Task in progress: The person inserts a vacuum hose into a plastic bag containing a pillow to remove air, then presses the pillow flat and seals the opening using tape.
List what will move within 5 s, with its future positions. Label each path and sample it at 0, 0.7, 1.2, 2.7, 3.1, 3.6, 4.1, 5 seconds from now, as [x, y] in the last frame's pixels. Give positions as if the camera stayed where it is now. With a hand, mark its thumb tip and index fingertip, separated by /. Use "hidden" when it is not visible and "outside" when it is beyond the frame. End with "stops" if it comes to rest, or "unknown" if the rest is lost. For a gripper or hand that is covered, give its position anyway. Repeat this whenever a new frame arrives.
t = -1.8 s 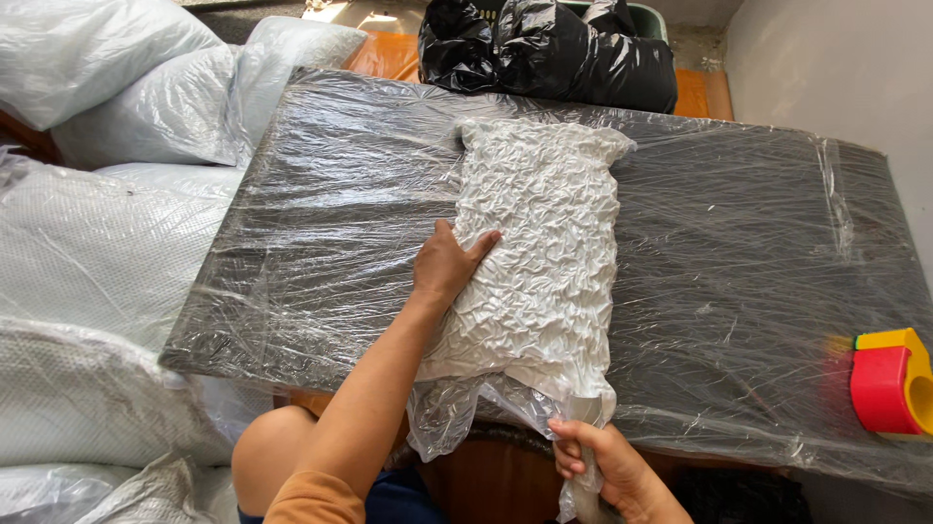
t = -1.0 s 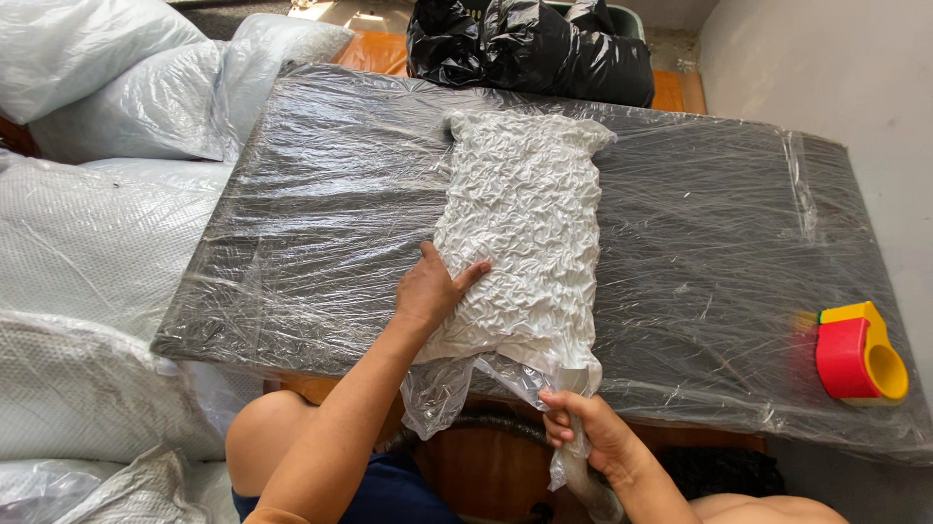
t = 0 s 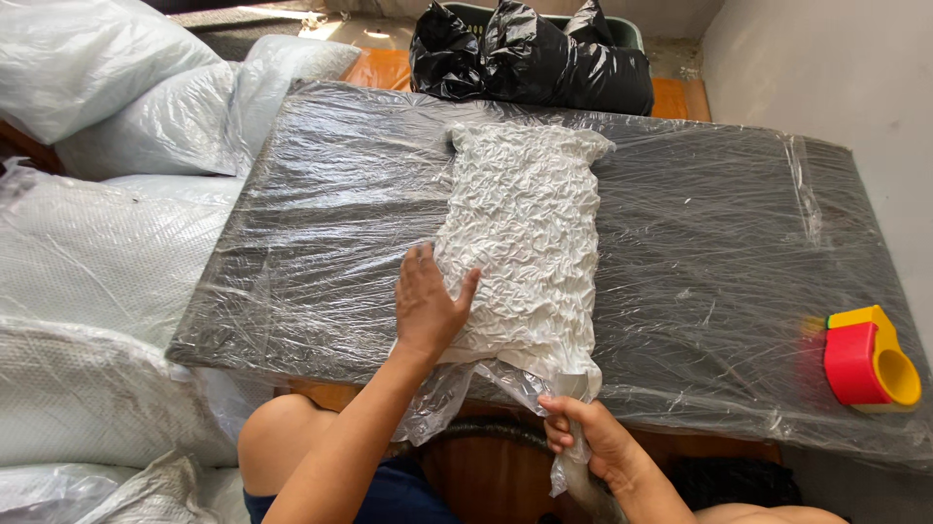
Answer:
black vacuum hose with gray nozzle: [580, 477] [579, 478] [577, 474] [575, 429] [569, 420] [580, 468] [558, 471] [563, 475]
left hand: [477, 274]/[426, 246] [465, 282]/[424, 276] [451, 257]/[435, 291] [546, 197]/[505, 158] [586, 206]/[557, 154] [575, 292]/[560, 304] [574, 489]/[561, 477] [574, 480]/[576, 472]
right hand: [540, 401]/[567, 424] [542, 400]/[569, 421] [540, 398]/[568, 423] [539, 409]/[564, 429] [538, 411]/[564, 434] [535, 404]/[561, 423] [533, 398]/[557, 423] [530, 400]/[548, 412]

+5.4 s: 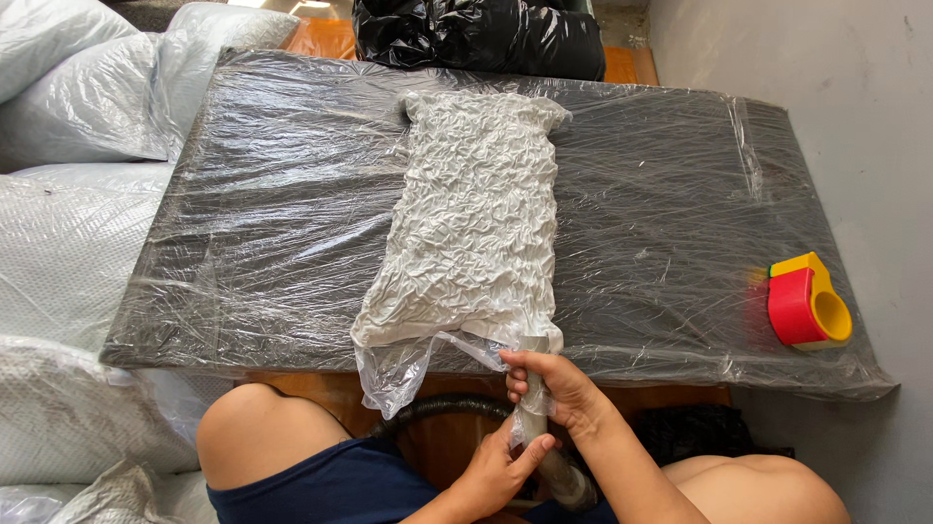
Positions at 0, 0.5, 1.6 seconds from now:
black vacuum hose with gray nozzle: [534, 437] [531, 444] [512, 462]
left hand: [549, 441]/[550, 438] [549, 449]/[541, 440] [531, 493]/[535, 465]
right hand: [500, 357]/[519, 367] [497, 352]/[505, 353] [510, 320]/[534, 340]

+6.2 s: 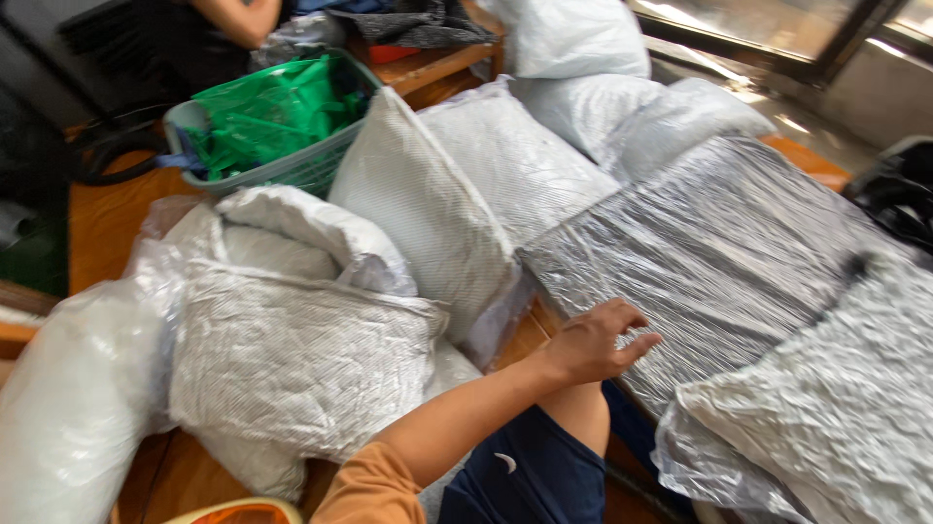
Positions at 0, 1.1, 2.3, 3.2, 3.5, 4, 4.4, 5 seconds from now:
white pillow in clear plastic bag: [824, 400] [881, 376] [863, 382] outside [910, 397] [897, 395] [889, 400] [909, 412]
left hand: [646, 332]/[635, 322] [910, 347]/[853, 331] [784, 359]/[730, 338] outside outside outside outside outside
right hand: [740, 481]/[743, 507] outside [744, 500]/outside [829, 491]/outside outside outside outside outside

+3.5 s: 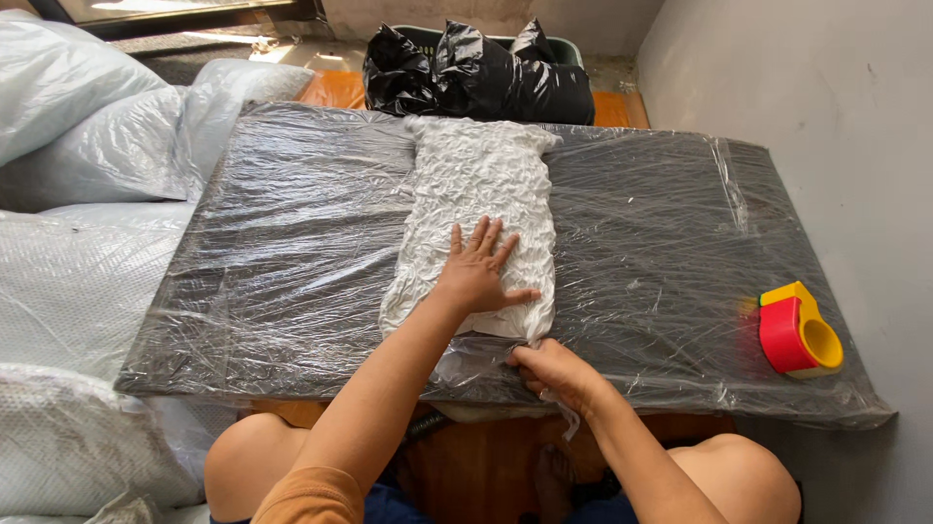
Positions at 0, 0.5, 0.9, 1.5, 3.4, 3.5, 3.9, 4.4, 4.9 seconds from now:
white pillow in clear plastic bag: [477, 233] [473, 236] [475, 241] [476, 247] [471, 248] [471, 243] [468, 253] stops
strip of clear tape: hidden hidden hidden hidden hidden hidden [516, 438] [483, 408] [480, 402]
left hand: [541, 292]/[515, 240] [537, 301]/[513, 238] [514, 351]/[497, 360] [513, 378]/[516, 373] [507, 375]/[515, 382] [509, 377]/[517, 381] [491, 401]/[493, 403] [491, 404]/[493, 410] [480, 393]/[493, 408]
right hand: [508, 357]/[524, 361] [538, 361]/[527, 373] [529, 370]/[529, 380] [537, 377]/[543, 391] unknown

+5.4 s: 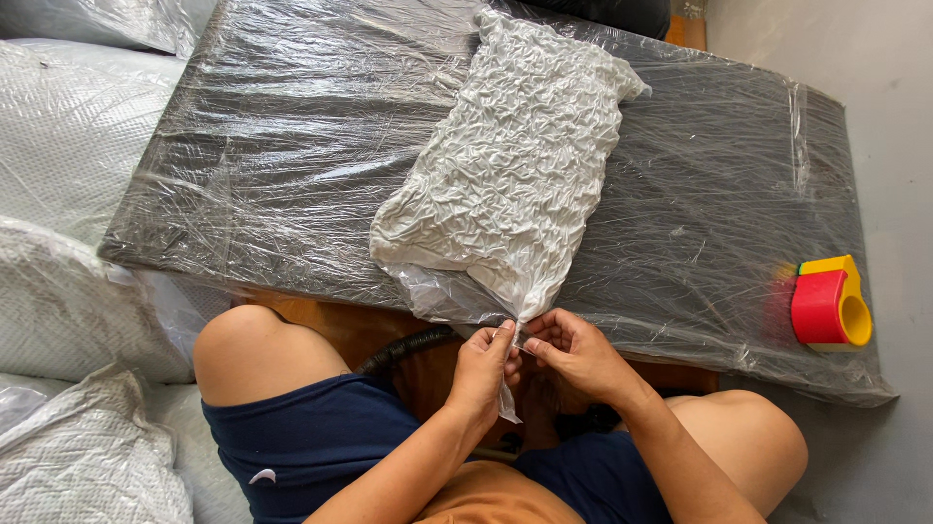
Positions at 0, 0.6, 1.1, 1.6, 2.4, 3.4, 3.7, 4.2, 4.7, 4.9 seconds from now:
white pillow in clear plastic bag: [515, 167] [515, 169] [510, 176] [501, 189] [497, 199] [493, 202] [487, 203] [485, 197] [494, 203] [496, 201]
strip of clear tape: [513, 345] [508, 351] hidden hidden [430, 357] [399, 362] [388, 368] [373, 383] [506, 414] [490, 418]
left hand: [512, 319]/[508, 334] [499, 328]/[499, 334] [506, 347]/[497, 351] [482, 360]/[476, 368] [438, 370]/[438, 372] [439, 366]/[434, 369] [441, 367]/[437, 368] [437, 367]/[435, 372] [448, 374]/[448, 377] [449, 375]/[447, 379]
right hand: [527, 343]/[527, 330] [520, 349]/[518, 338] [509, 352]/[507, 342] [479, 359]/[470, 354] [426, 356]/[426, 354] [451, 356]/[453, 361] [430, 368]/[441, 359] [415, 374]/[414, 369] [489, 399]/[490, 397] [482, 389]/[478, 389]

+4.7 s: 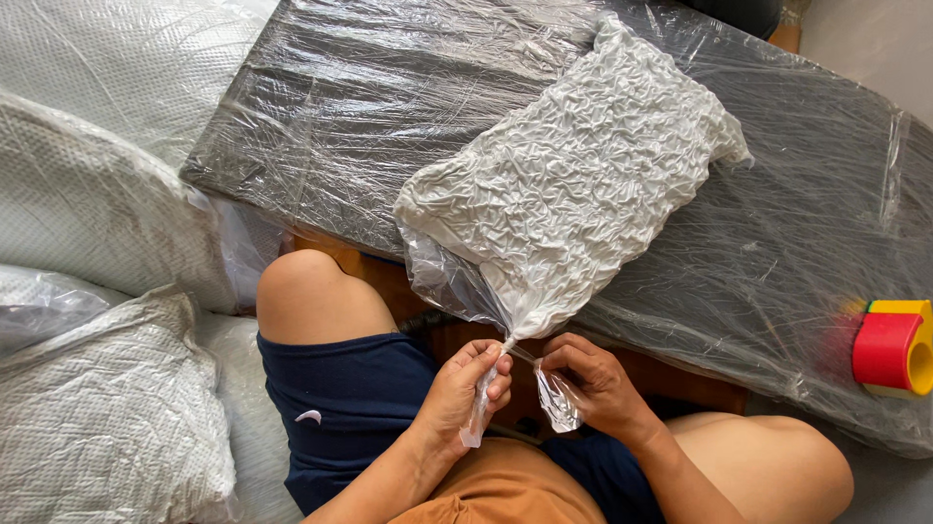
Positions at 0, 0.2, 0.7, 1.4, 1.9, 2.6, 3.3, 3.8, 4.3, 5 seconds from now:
strip of clear tape: [555, 396] [534, 397] [562, 392] [538, 397] [537, 405] [534, 406] [525, 399] [480, 331] hidden hidden
left hand: [497, 347]/[496, 350] [498, 349]/[494, 353] [496, 345]/[494, 350] [493, 350]/[503, 344] [499, 354]/[503, 353] [503, 336]/[491, 320] [515, 348]/[516, 339] [506, 345]/[505, 330] [496, 342]/[495, 329] [493, 349]/[499, 344]
right hand: [539, 379]/[541, 376] [529, 368]/[526, 366] [579, 363]/[551, 349] [516, 364]/[511, 357] [510, 369]/[505, 357] [508, 366]/[508, 361] [505, 363]/[498, 347] [471, 349]/[457, 344] [493, 377]/[492, 376] [506, 351]/[523, 357]

